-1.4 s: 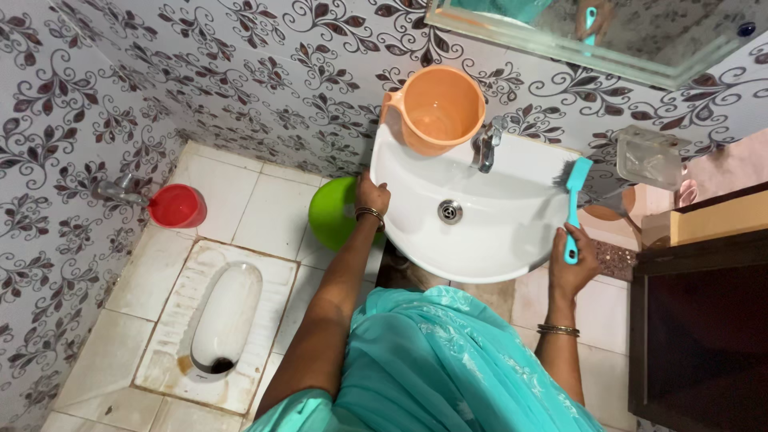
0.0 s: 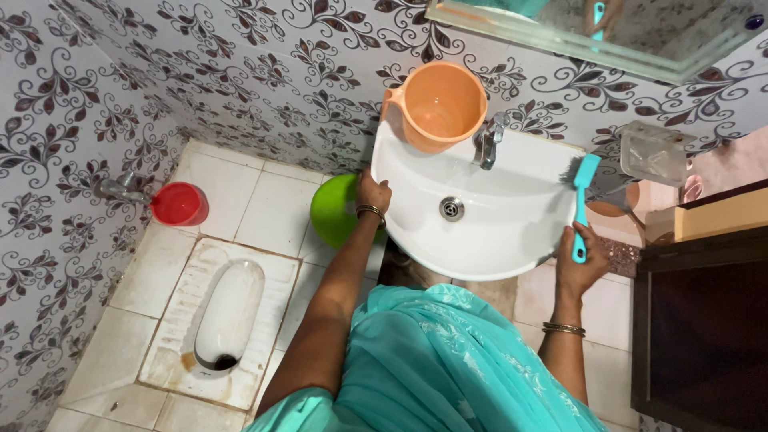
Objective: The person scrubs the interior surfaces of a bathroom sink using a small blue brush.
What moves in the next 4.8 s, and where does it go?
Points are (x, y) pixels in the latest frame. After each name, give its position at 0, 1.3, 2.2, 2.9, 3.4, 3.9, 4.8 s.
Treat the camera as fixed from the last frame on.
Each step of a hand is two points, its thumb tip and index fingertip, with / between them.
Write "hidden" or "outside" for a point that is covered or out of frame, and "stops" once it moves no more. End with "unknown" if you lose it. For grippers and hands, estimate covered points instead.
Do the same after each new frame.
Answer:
turquoise scrub brush: (581, 208) (585, 201) (497, 231) (490, 238) (472, 238) (460, 220) (486, 213)
left hand: (386, 183)/(374, 169) (385, 182)/(371, 167) (386, 188)/(370, 169) (384, 195)/(354, 175) (376, 196)/(348, 180) (385, 163)/(373, 166) (384, 179)/(372, 175)
right hand: (569, 229)/(577, 224) (570, 223)/(576, 217) (486, 250)/(492, 243) (481, 257)/(486, 251) (472, 258)/(469, 251) (461, 241)/(460, 234) (486, 232)/(485, 225)

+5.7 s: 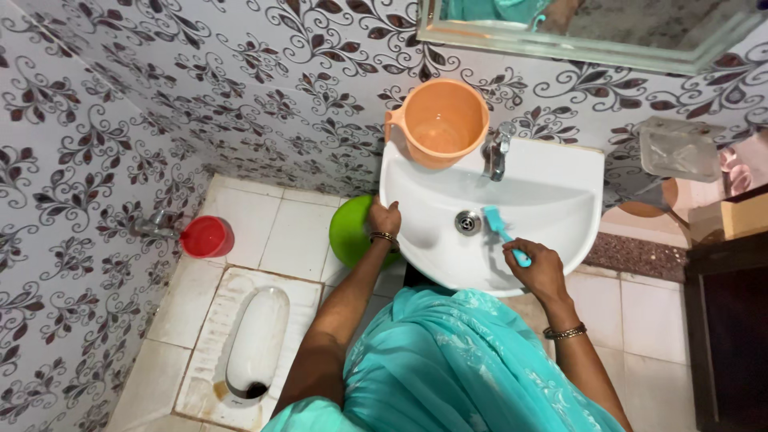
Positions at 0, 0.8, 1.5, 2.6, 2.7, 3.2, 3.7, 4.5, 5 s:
turquoise scrub brush: (505, 236) (490, 235) (480, 248) (535, 248) (538, 245) (495, 251) (449, 242) (473, 265) (461, 259)
right hand: (505, 252)/(506, 244) (490, 256)/(492, 245) (479, 263)/(482, 254) (524, 270)/(527, 260) (527, 266)/(532, 258) (493, 270)/(496, 260) (455, 263)/(457, 253) (486, 279)/(485, 270) (468, 278)/(468, 267)

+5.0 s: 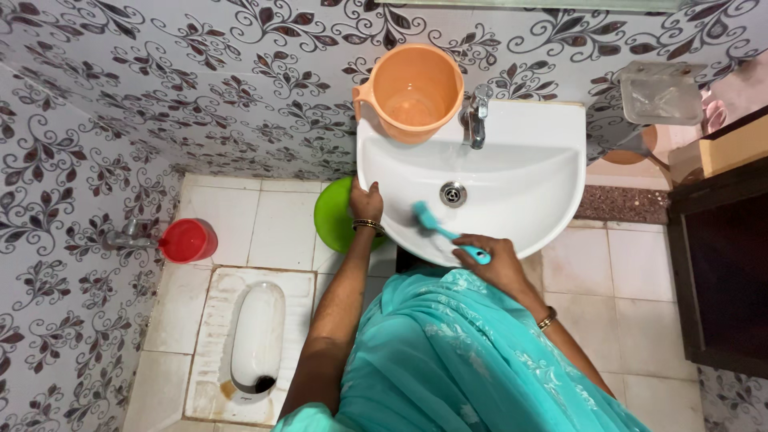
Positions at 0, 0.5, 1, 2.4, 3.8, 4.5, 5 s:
turquoise scrub brush: (449, 234) (509, 208) (507, 217) (522, 235) (469, 227) (458, 226) (458, 226)
right hand: (457, 252)/(457, 240) (501, 230)/(503, 219) (498, 238)/(504, 225) (525, 251)/(523, 238) (477, 245)/(477, 234) (469, 243)/(467, 233) (464, 246)/(465, 236)

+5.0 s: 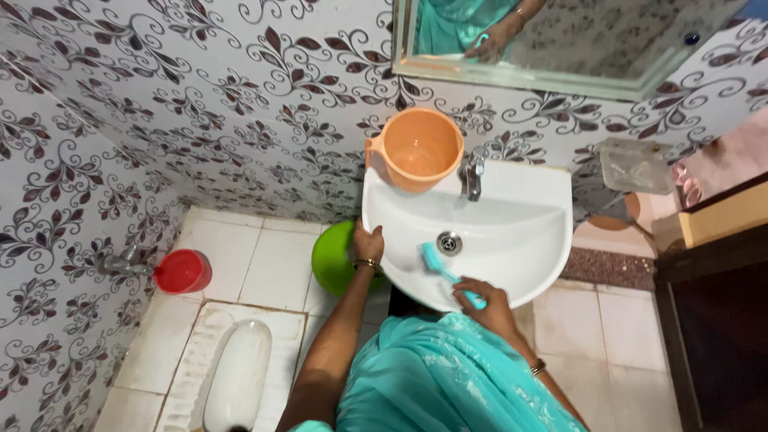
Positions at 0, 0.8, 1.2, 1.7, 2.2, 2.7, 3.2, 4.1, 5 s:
turquoise scrub brush: (451, 277) (431, 273) (507, 259) (480, 275) (433, 278) (478, 275) (506, 265) (478, 259) (434, 280)
right hand: (456, 297)/(457, 287) (443, 294)/(442, 286) (498, 282)/(500, 274) (475, 294)/(477, 285) (445, 296)/(444, 289) (477, 297)/(478, 287) (502, 289)/(504, 278) (476, 278)/(478, 269) (445, 295)/(446, 287)

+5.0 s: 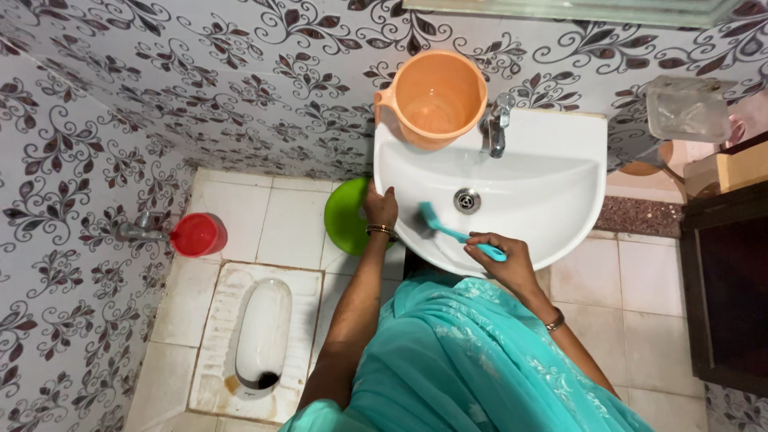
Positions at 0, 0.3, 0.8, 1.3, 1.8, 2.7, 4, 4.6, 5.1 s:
turquoise scrub brush: (460, 235) (552, 228) (465, 246) (483, 236) (534, 219) (483, 241) (509, 219) (567, 211) (492, 233)
right hand: (472, 252)/(472, 243) (545, 254)/(546, 244) (480, 263)/(479, 256) (483, 257)/(484, 246) (525, 245)/(528, 236) (490, 259)/(491, 250) (508, 244)/(511, 230) (556, 243)/(559, 229) (528, 245)/(524, 236)

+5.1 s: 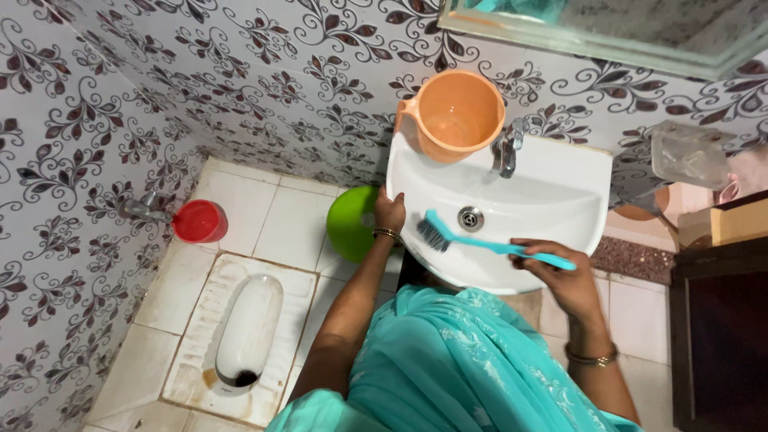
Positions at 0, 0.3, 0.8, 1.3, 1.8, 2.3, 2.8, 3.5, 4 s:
turquoise scrub brush: (494, 246) (548, 154) (486, 131) (550, 140) (559, 204) (582, 207) (594, 203) (538, 214) (525, 239)
right hand: (527, 260)/(525, 251) (564, 194)/(580, 188) (495, 144)/(501, 138) (566, 163)/(579, 161) (557, 228)/(567, 226) (576, 230)/(585, 222) (587, 225)/(597, 217) (537, 245)/(544, 233) (517, 257)/(522, 248)

